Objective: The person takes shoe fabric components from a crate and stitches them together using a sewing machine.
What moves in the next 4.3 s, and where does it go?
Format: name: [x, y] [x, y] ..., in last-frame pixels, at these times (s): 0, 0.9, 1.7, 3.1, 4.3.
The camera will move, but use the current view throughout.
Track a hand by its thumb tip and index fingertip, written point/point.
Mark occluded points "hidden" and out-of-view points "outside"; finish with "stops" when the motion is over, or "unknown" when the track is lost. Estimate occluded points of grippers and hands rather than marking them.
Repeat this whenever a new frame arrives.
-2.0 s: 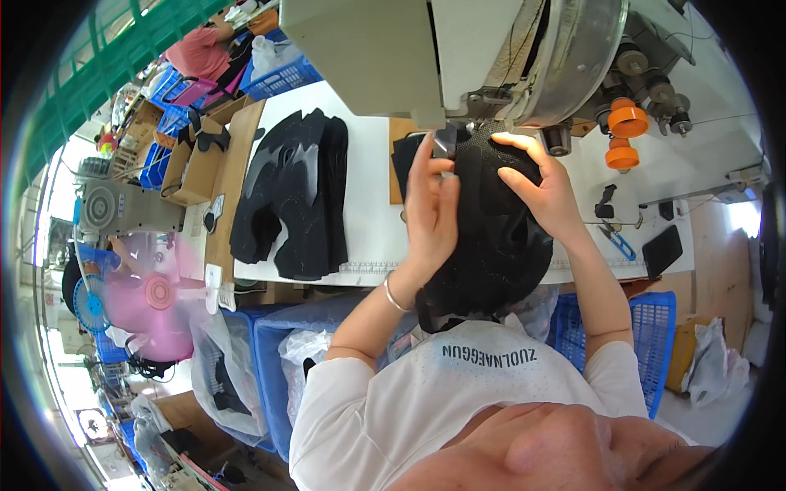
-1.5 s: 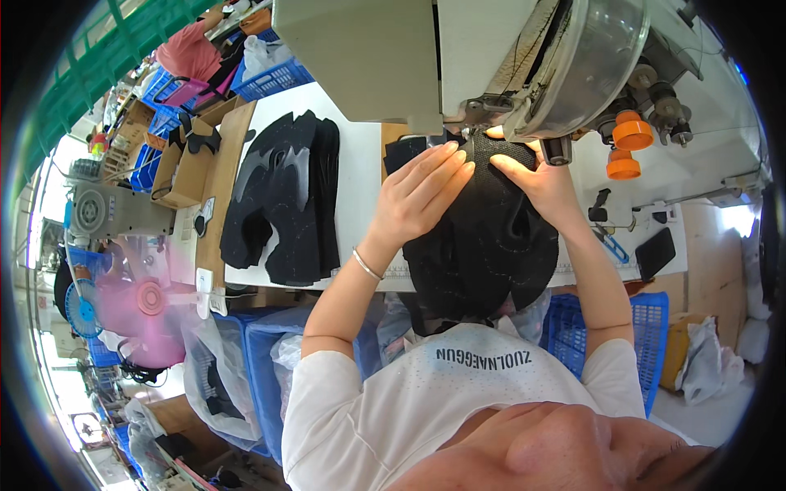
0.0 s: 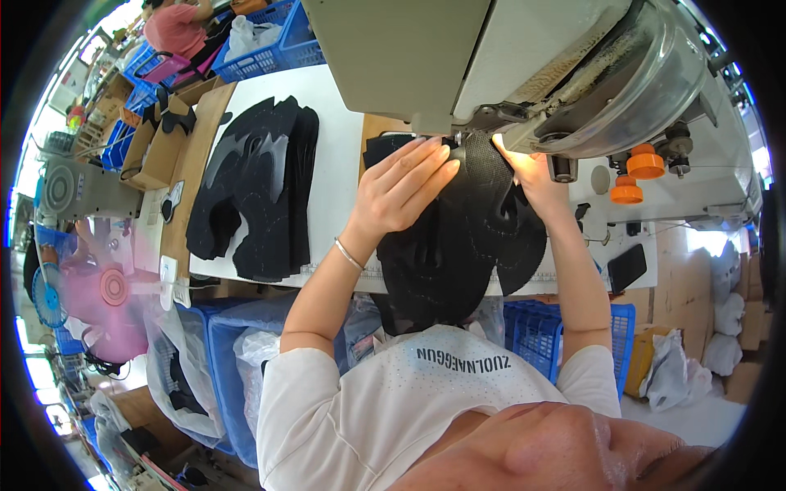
black fabric shoe upper: [469, 206] [479, 184] [472, 159] [470, 163] [479, 150]
left hand: [435, 175]/[450, 164] [477, 205]/[479, 164] [431, 181]/[449, 158] [441, 187]/[460, 164] [462, 181]/[474, 165]
right hand: [500, 152]/[505, 155] [504, 153]/[510, 140] [501, 169]/[498, 160] [495, 147]/[501, 142] [508, 143]/[511, 133]

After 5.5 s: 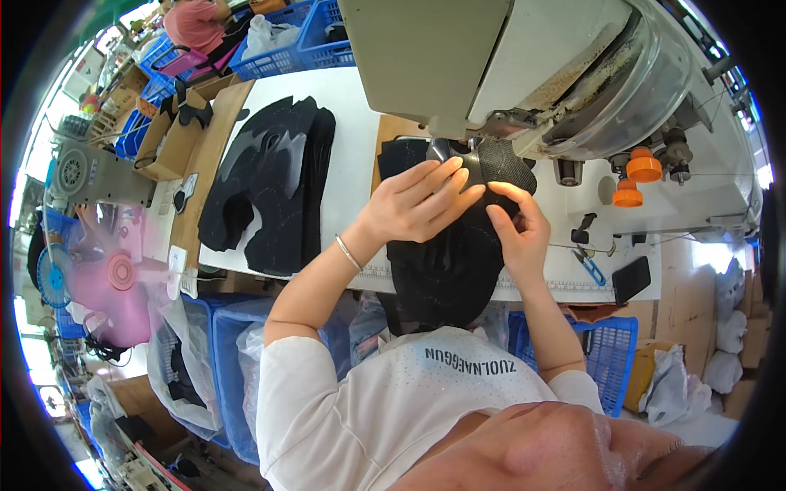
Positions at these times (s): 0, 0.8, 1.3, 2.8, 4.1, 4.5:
black fabric shoe upper: [481, 174] [479, 181] [470, 182] [257, 173] stops
black fabric shoe upper: [442, 252] [442, 252] [442, 252] [445, 235] [474, 221] [479, 221]
left hand: [454, 191]/[473, 183] [446, 172]/[459, 159] [438, 129]/[440, 127] [410, 218]/[405, 190] [454, 183]/[469, 168] [453, 195]/[465, 182]
right hand: [488, 208]/[492, 186] [476, 210]/[473, 195] [481, 175]/[477, 164] [485, 243]/[484, 229] [506, 172]/[508, 166] [509, 168]/[513, 167]

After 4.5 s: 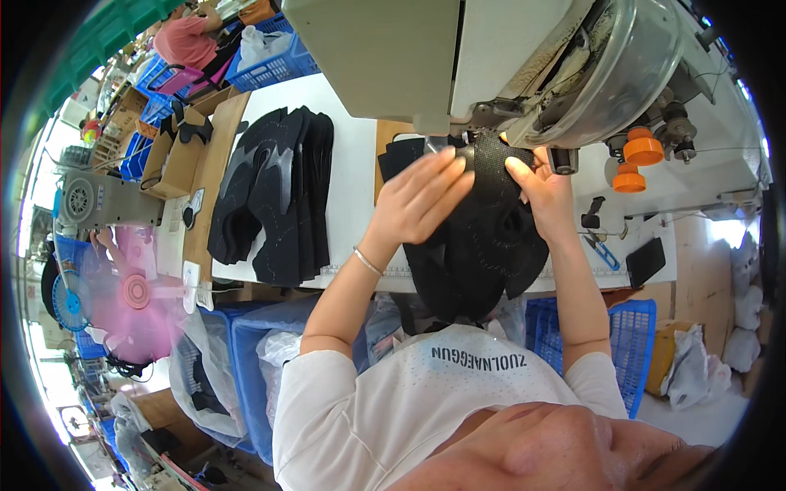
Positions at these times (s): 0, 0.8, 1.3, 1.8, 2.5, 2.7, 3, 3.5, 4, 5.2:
black fabric shoe upper: [481, 215] [480, 206] [495, 192] [493, 181] [484, 156] [484, 155] [479, 163] [479, 169] [487, 158] [492, 150]
left hand: [453, 190]/[464, 176] [454, 182]/[463, 170] [492, 218]/[491, 177] [485, 205]/[487, 168] [442, 186]/[461, 159] [432, 170]/[454, 145] [426, 148]/[444, 134] [448, 212]/[461, 185] [448, 182]/[468, 155] [466, 177]/[480, 161]
right hand: [508, 158]/[512, 156] [512, 155]/[523, 156] [519, 149]/[525, 141] [520, 148]/[525, 146] [515, 164]/[516, 160] [507, 177]/[503, 160] [499, 173]/[498, 154] [501, 165]/[500, 146] [520, 149]/[525, 146] [526, 148]/[530, 135]

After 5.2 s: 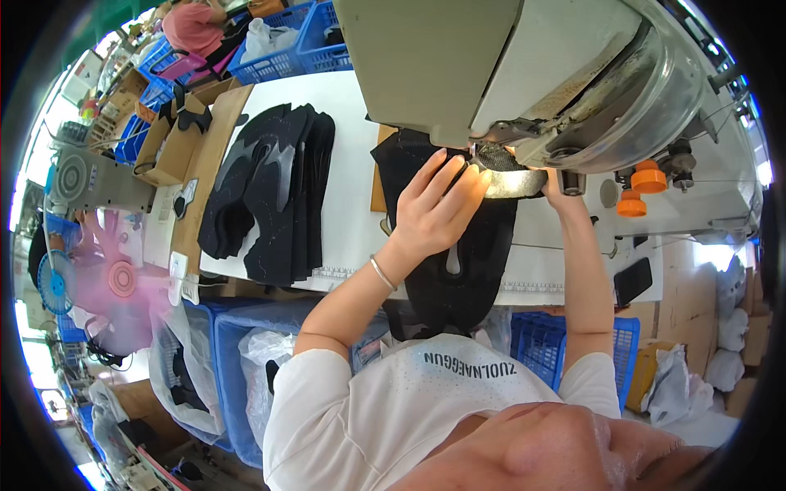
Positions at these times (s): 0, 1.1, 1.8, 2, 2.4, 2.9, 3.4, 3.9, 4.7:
black fabric shoe upper: [494, 164] [494, 163] [494, 165] [497, 165] [493, 168] [490, 176] [488, 186] [483, 198] [472, 187]
left hand: [467, 189]/[481, 175] [467, 189]/[482, 174] [467, 190]/[484, 175] [469, 187]/[484, 172] [470, 197]/[490, 180] [463, 197]/[481, 186] [463, 202]/[481, 191] [450, 199]/[462, 187] [443, 161]/[452, 148]
right hand: [523, 165]/[529, 152] [524, 167]/[530, 163] [524, 168]/[525, 148] [524, 167]/[527, 152] [514, 166]/[520, 162] [506, 185]/[509, 168] [501, 214]/[508, 184] [481, 242]/[487, 214] [481, 193]/[480, 175]

